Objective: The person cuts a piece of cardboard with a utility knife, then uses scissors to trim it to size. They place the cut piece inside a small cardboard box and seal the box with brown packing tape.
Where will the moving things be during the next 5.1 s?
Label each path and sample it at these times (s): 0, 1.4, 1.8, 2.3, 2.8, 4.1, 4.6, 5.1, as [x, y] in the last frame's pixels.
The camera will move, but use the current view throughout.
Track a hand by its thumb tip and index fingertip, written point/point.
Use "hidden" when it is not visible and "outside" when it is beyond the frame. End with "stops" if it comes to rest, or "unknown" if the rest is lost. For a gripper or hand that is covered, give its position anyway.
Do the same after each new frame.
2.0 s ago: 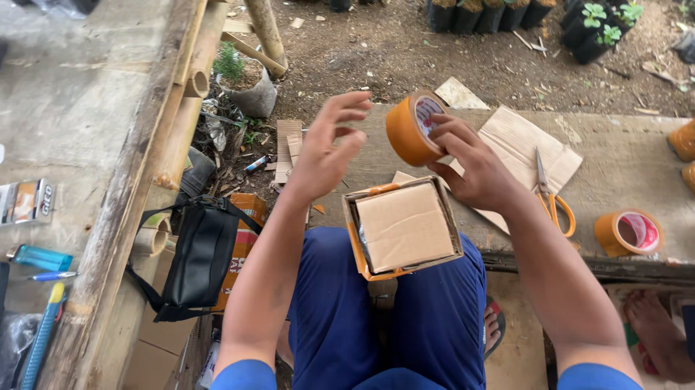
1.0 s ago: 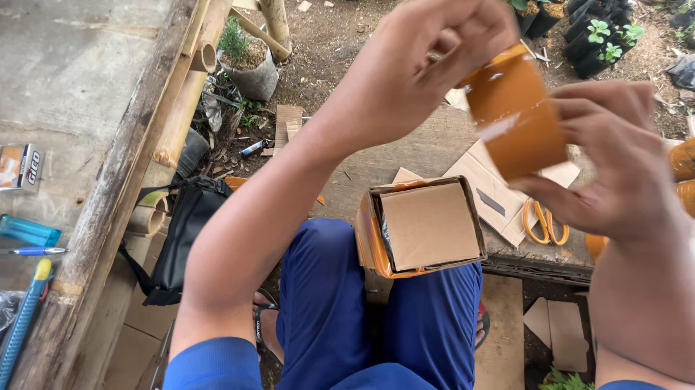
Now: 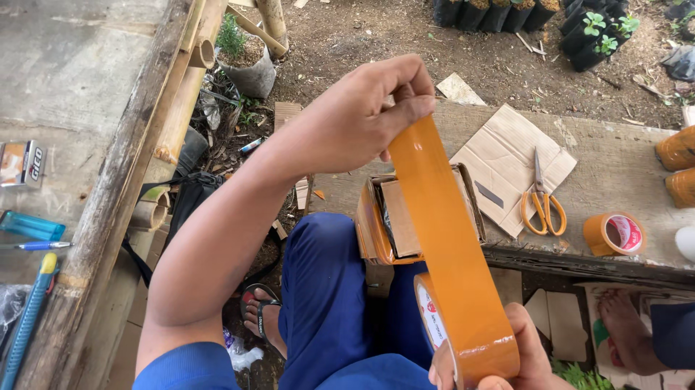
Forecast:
brown packing tape roll: [467, 330] [440, 311] [443, 315] [451, 297] [449, 320] [450, 310] stops
small long cardboard box: [418, 217] [418, 217] [418, 217] [418, 217] [453, 218] [436, 214] [432, 203] [422, 222]
left hand: [433, 102]/[421, 110] [419, 128]/[415, 134] [415, 175]/[422, 166] [377, 232]/[388, 139] [425, 265]/[479, 233] [400, 273]/[416, 199] [388, 234]/[413, 196] [405, 387]/[364, 312]
right hand: [492, 383]/[479, 334] [464, 337]/[455, 304] [465, 334]/[454, 312] [465, 310]/[453, 301] [456, 333]/[445, 325] [411, 262]/[433, 173] [408, 251]/[431, 166] [477, 190]/[478, 177]

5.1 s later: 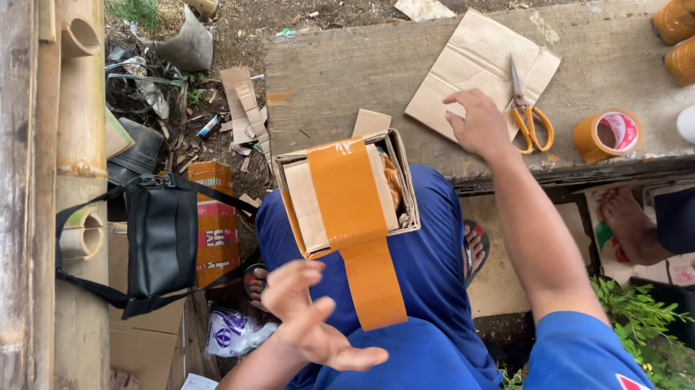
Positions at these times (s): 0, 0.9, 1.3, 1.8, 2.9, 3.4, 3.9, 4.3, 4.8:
brown packing tape roll: [376, 295] [348, 319] [349, 315] [357, 309] [359, 351] hidden [351, 333] [263, 143] [289, 140]
small long cardboard box: [345, 195] [345, 195] [345, 195] [345, 195] [344, 179] [319, 199] [319, 199] [349, 180] [359, 176]
utility knife blade: hidden [400, 270] hidden hidden hidden hidden hidden [478, 128] [478, 128]
left hand: [383, 352]/[319, 293] [413, 351]/[363, 261] [416, 351]/[382, 255] [413, 347]/[390, 241] [367, 375]/[387, 293] outside/[189, 277] unknown
right hand: [449, 117]/[448, 102] [459, 278]/[421, 254] [493, 189]/[485, 186] [424, 256]/[437, 123] [328, 170]/[298, 71] [336, 252]/[322, 50] [426, 205]/[444, 156] [432, 21]/[359, 15] [422, 11]/[328, 8]

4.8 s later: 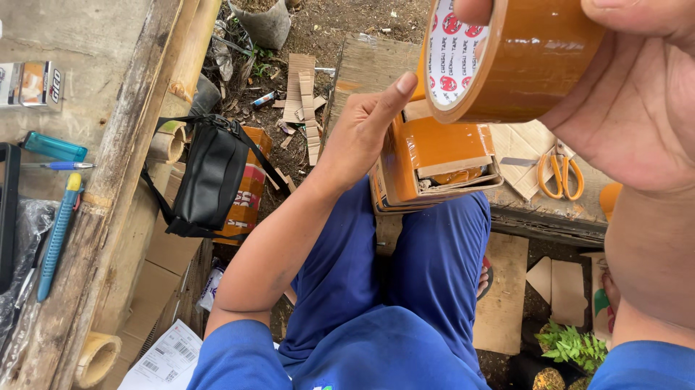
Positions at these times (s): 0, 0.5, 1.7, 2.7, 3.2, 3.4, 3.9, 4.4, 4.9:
brown packing tape roll: [510, 52] [535, 50] [478, 285] [439, 230] [471, 228] [471, 228] [471, 228] [444, 246] [454, 258]
small long cardboard box: [437, 155] [445, 158] [454, 151] [423, 116] [434, 123] [438, 137] [447, 143] stops
utility knife blade: [519, 161] [519, 161] [519, 161] [519, 161] [519, 161] [519, 161] [508, 166] [496, 178] [467, 205]
left hand: [407, 83]/[412, 131] [431, 223]/[394, 67] [457, 204]/[406, 76] [410, 185]/[458, 168] [412, 153]/[397, 68] [432, 155]/[417, 71] [456, 239]/[450, 103] [446, 299]/[424, 224] [463, 306]/[440, 221]
right hand: [589, 10]/outside [607, 11]/[516, 4] [490, 314]/[481, 290] [467, 250]/[435, 231] [417, 188]/[459, 49] [511, 203]/[520, 55] [510, 173]/[511, 161] [555, 162]/[563, 158] [480, 212]/[482, 199]

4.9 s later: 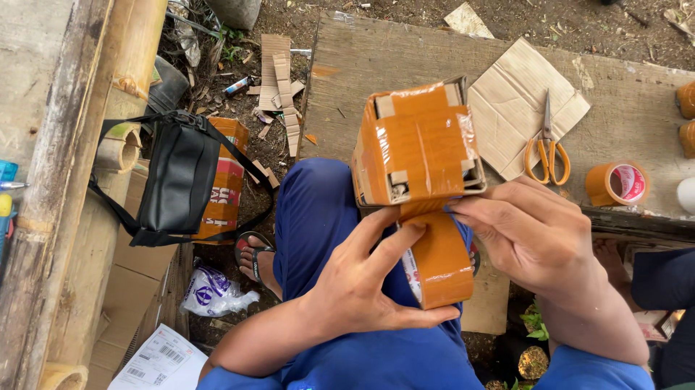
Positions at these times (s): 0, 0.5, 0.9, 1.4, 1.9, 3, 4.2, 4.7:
brown packing tape roll: [437, 263] [424, 264] [423, 260] [419, 258] [416, 261] [383, 305] [383, 269] [369, 258]
small long cardboard box: [420, 146] [420, 146] [420, 146] [420, 146] [420, 143] [395, 180] [461, 200] [395, 81]
utility knife blade: [448, 209] [443, 208] [446, 215] [492, 144] [507, 137] stops
left hand: [447, 312]/[420, 227] [436, 309]/[426, 220] [433, 307]/[429, 220] [429, 310]/[439, 217] [423, 308]/[431, 218] [380, 332]/[413, 280] [368, 274]/[404, 192] [347, 306]/[357, 124]
right hand: [463, 213]/[464, 201] [483, 232]/[464, 208] [480, 234]/[466, 210] [493, 143]/[495, 138] [426, 217]/[447, 114] [414, 229]/[376, 135] [496, 276]/[544, 225] [429, 180]/[457, 102]

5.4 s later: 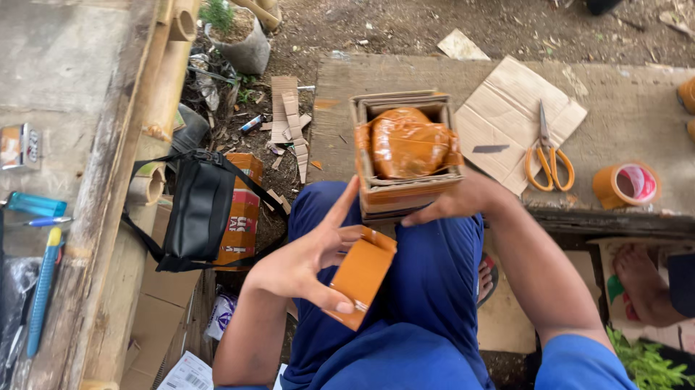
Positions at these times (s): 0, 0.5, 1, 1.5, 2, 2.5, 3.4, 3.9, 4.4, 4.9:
brown packing tape roll: [361, 280] [349, 283] [354, 278] [220, 218] [319, 158] [332, 185] [322, 120] [514, 116] [594, 75] [441, 318]
small long cardboard box: [407, 152] [394, 162] [400, 179] stops
small square cardboard piece: hidden hidden [417, 149] [405, 142] [409, 162] [424, 157] [420, 169] [415, 174] stops
left hand: [345, 310]/[352, 182] [332, 316]/[343, 193] [339, 312]/[353, 186] [132, 255]/[196, 106] [237, 178]/[287, 75] [263, 222]/[273, 115] [325, 183]/outside outside [392, 16]/[428, 13] [427, 34]/outside
right hand: [415, 223]/[394, 188] [394, 143]/[389, 127] [431, 199]/[433, 144] [418, 185]/[417, 146] [423, 194]/[419, 161] [405, 203]/[414, 174] [416, 200]/[413, 183] [496, 249]/[577, 132] outside/[595, 135] [474, 359]/[439, 284]

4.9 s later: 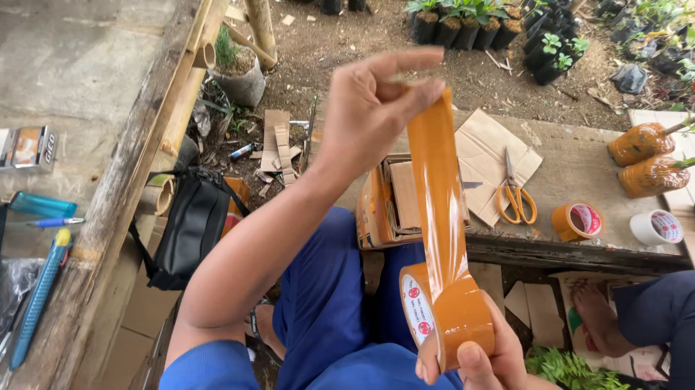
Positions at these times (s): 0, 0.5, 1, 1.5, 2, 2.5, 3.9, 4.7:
brown packing tape roll: [446, 314] [441, 292] [436, 290] [438, 291] [447, 273] [445, 261] [442, 259] [416, 260]
small long cardboard box: [407, 203] [407, 203] [407, 203] [407, 203] [431, 182] [443, 170] [441, 156] [411, 168]
small square cardboard piece: [418, 194] [418, 194] [418, 194] [418, 194] [432, 176] [442, 165] [444, 147] [413, 161]
left hand: [436, 87]/[435, 49] [422, 98]/[421, 77] [411, 119]/[414, 104] [408, 152]/[411, 137] [375, 129]/[411, 135] [347, 127]/[389, 122] [423, 213]/[467, 171] [376, 237]/[438, 205]
right hand: [476, 349]/[439, 292] [456, 321]/[436, 285] [447, 317]/[429, 283] [454, 312]/[435, 290] [471, 309]/[445, 273] [454, 275]/[447, 254] [464, 265]/[446, 265] [461, 254]/[428, 248]

